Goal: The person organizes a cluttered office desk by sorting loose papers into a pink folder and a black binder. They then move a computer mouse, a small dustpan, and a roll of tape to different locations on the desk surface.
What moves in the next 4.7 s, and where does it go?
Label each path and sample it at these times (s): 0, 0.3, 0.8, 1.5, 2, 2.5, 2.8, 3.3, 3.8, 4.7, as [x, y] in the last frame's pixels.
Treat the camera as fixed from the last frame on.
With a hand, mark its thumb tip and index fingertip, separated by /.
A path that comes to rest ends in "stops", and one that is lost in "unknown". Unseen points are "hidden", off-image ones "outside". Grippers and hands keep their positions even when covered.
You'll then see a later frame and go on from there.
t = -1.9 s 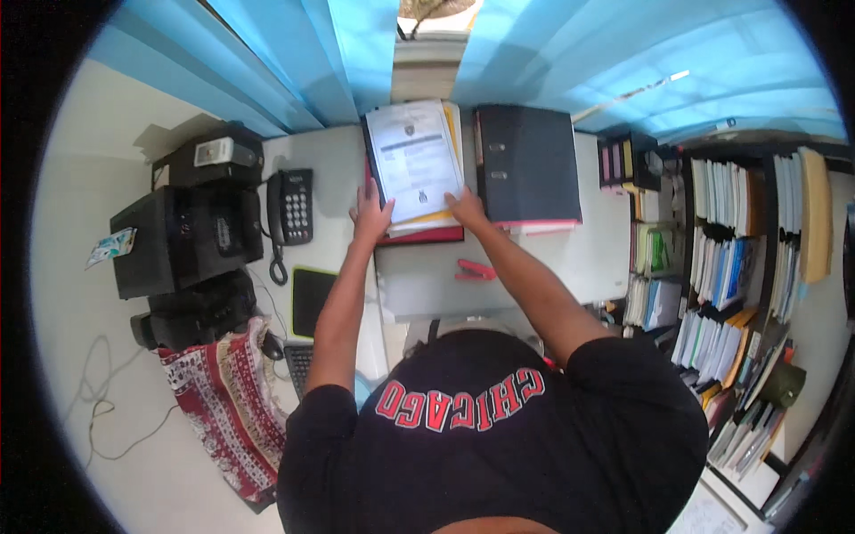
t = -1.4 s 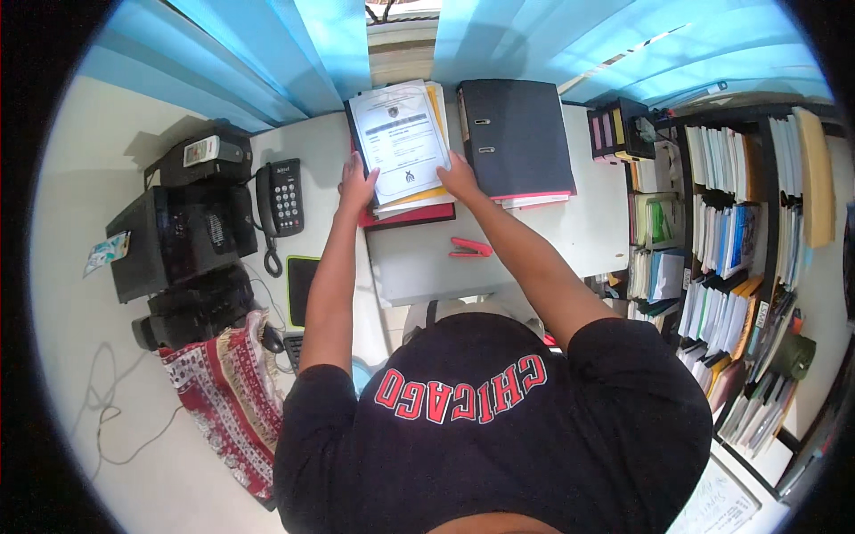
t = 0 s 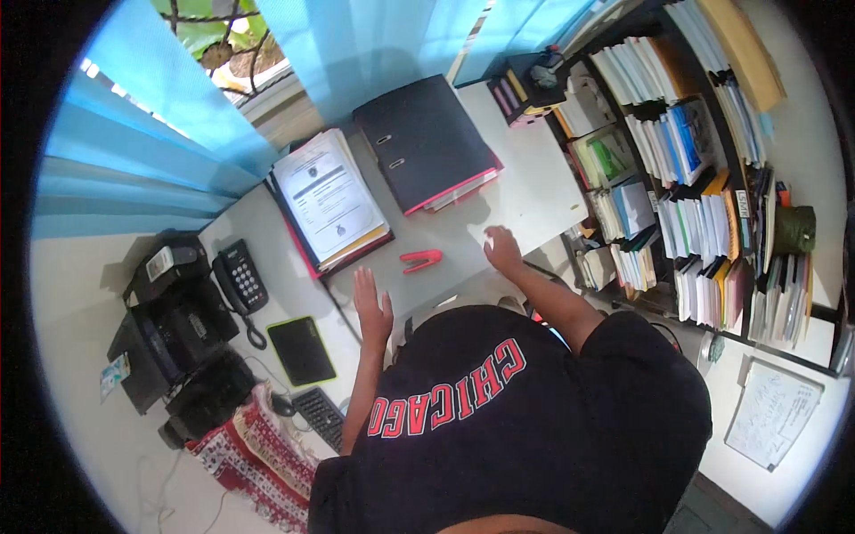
black mesh pen holder: [542, 77] [542, 77] [536, 63] [545, 154] [533, 138] stops
red stapler: [422, 260] [422, 260] [422, 260] [422, 260] [422, 260] [422, 260] [422, 260] [422, 258] [581, 160] [542, 126]
left hand: [386, 293]/[368, 269] [419, 284]/[413, 259] [435, 304]/[420, 286] [449, 308]/[435, 294] [454, 329]/[438, 316] [435, 326]/[419, 314] [410, 315]/[398, 299] [395, 335]/[383, 319] [432, 280]/[425, 260] [459, 273]/[447, 256]
right hand: [487, 243]/[487, 231] [526, 127]/[555, 108] [527, 68]/[563, 50] [537, 163]/[555, 136] [519, 146]/[540, 126] [519, 168]/[538, 153] [442, 262]/[435, 233] [429, 264]/[428, 250] [556, 167]/[566, 159] [526, 135]/[536, 122]

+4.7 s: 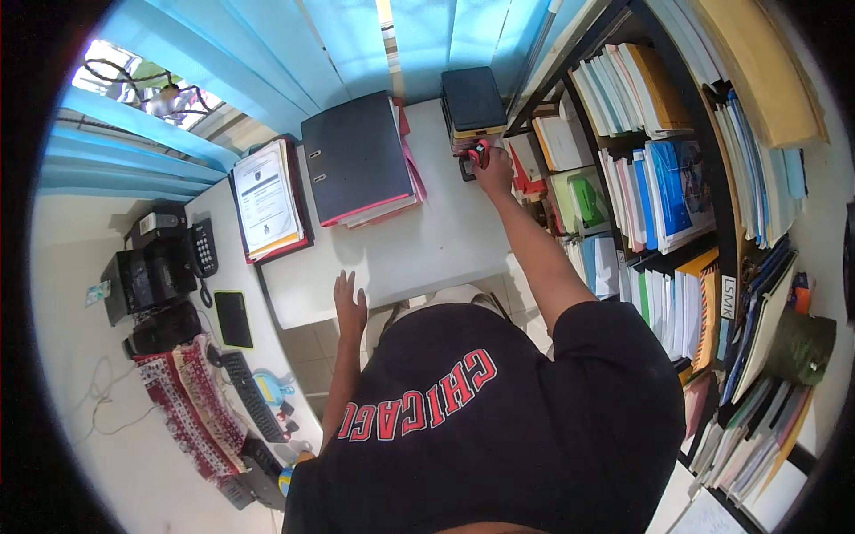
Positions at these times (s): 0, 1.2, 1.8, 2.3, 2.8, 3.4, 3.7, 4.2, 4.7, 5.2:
black computer mouse: [214, 355] [214, 355] [214, 355] [212, 351] [217, 326] [211, 320] stops
black mouse pad with green edge: [232, 319] [232, 319] [232, 319] [232, 319] [232, 319] [241, 312] [248, 310] [244, 313] [224, 320] [223, 321]
left hand: [360, 292]/[352, 272] [312, 358]/[296, 348] [291, 394]/[275, 388] [307, 421]/[293, 420] [279, 396]/[265, 390] [241, 336]/[236, 334] [238, 330]/[234, 330] [233, 335]/[232, 333] [228, 338]/[219, 337] [231, 346]/[220, 342]
right hand: [472, 161]/[489, 149] [400, 257]/[392, 242] [232, 338]/[225, 318] [222, 359]/[210, 334] [239, 323]/[218, 308] [232, 282]/[226, 273] [235, 286]/[231, 280] [227, 289]/[225, 287] [228, 261]/[243, 239] [213, 271]/[229, 235]

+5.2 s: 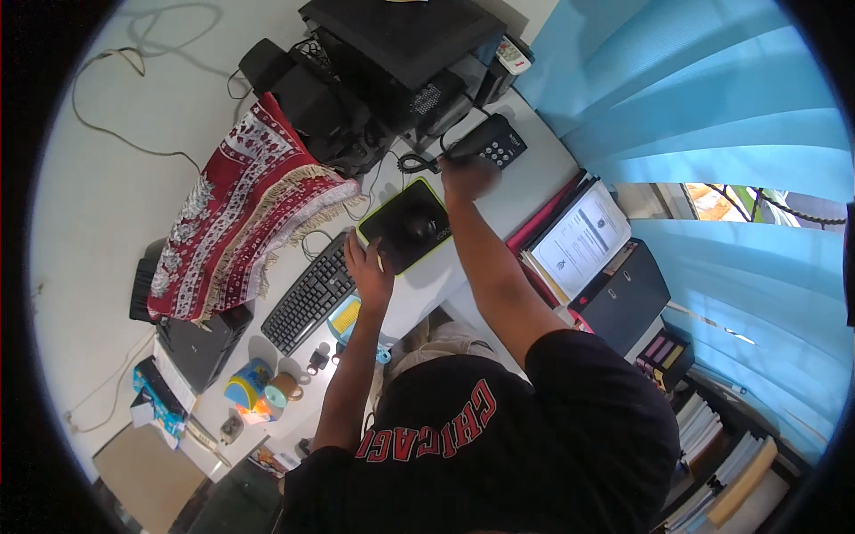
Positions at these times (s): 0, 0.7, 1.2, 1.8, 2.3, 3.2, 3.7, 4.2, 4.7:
black desk telephone: [486, 148] [524, 144] [530, 144] [539, 154] stops
left hand: [381, 254]/[378, 237] [379, 270]/[378, 252] [386, 284]/[383, 265] [380, 287]/[378, 268] [378, 237]/[375, 223] [373, 202]/[366, 195] [329, 322]/[309, 306] [320, 319]/[292, 287] [318, 314]/[292, 284]
right hand: [442, 160]/[501, 174] [485, 160]/[542, 167] [494, 164]/[546, 151] [500, 166]/[553, 166] [429, 189]/[429, 176] [421, 170]/[419, 163] [400, 273]/[384, 245] [372, 276]/[330, 247] [368, 262]/[322, 237]

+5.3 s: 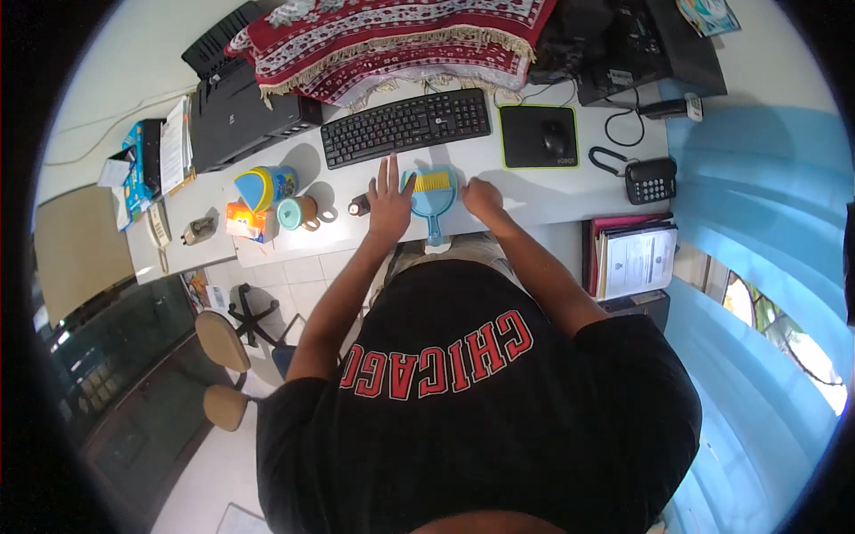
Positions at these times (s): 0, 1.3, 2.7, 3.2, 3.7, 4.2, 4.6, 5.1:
small blue dustpan with yellow brush: [432, 194] [503, 241] [620, 410] [625, 397] [627, 420] stops
left hand: [407, 198]/[415, 176] [463, 251]/[487, 244] [541, 363]/[558, 364] [537, 380]/[556, 380] [531, 361]/[548, 353] [443, 302]/[449, 282] [378, 260]/[372, 241] [354, 215]/[343, 193]
right hand: [461, 188]/[469, 186] [512, 256]/[515, 255] [611, 425]/[606, 423] [620, 417]/[618, 415] [607, 417]/[626, 422] [526, 323]/[541, 308] [457, 257]/[452, 239] [397, 210]/[385, 203]

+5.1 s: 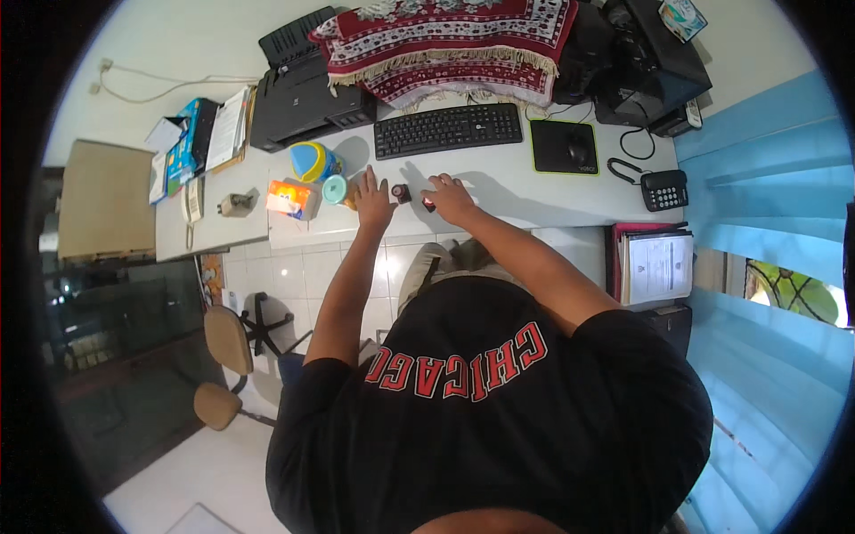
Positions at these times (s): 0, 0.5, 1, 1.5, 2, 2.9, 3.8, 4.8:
small black stamp with red top: [399, 194] [407, 184] [515, 241] [583, 356] [585, 407] [595, 421] stops
small black stamp with red top: [430, 202] [431, 194] [541, 285] [558, 396] [564, 429] [590, 430] stops
left hand: [394, 205]/[387, 183] [412, 193]/[409, 184] [510, 239]/[511, 227] [577, 349]/[582, 338] [578, 403]/[588, 391] [587, 417]/[596, 407] [588, 414]/[601, 412] [567, 408]/[593, 407]
right hand: [436, 201]/[425, 195] [430, 198]/[433, 193] [536, 287]/[543, 281] [549, 397]/[562, 395] [554, 430]/[568, 429] [582, 428]/[593, 426] [583, 425]/[595, 425] [551, 425]/[566, 433]

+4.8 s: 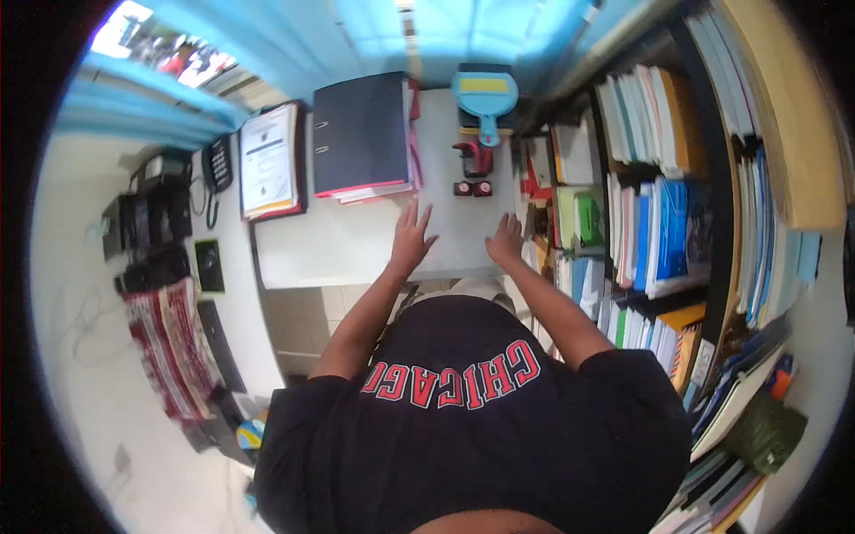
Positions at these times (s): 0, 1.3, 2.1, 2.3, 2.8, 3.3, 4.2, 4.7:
brown mug with mint green lid: hidden [261, 419] [269, 411] [271, 410] [261, 390] [257, 323] [301, 244] [318, 224]
left hand: [437, 238]/[432, 205] [302, 400]/[284, 414] [271, 412]/[259, 405] [272, 413]/[262, 404] [263, 396]/[253, 384] [260, 341]/[236, 322] [297, 262]/[299, 241] [305, 242]/[315, 223]
right hand: [488, 238]/[508, 213] [270, 342]/[251, 342] [281, 405]/[278, 399] [284, 406]/[283, 402] [274, 387]/[273, 382] [281, 322]/[281, 313] [320, 256]/[328, 246] [332, 236]/[342, 224]

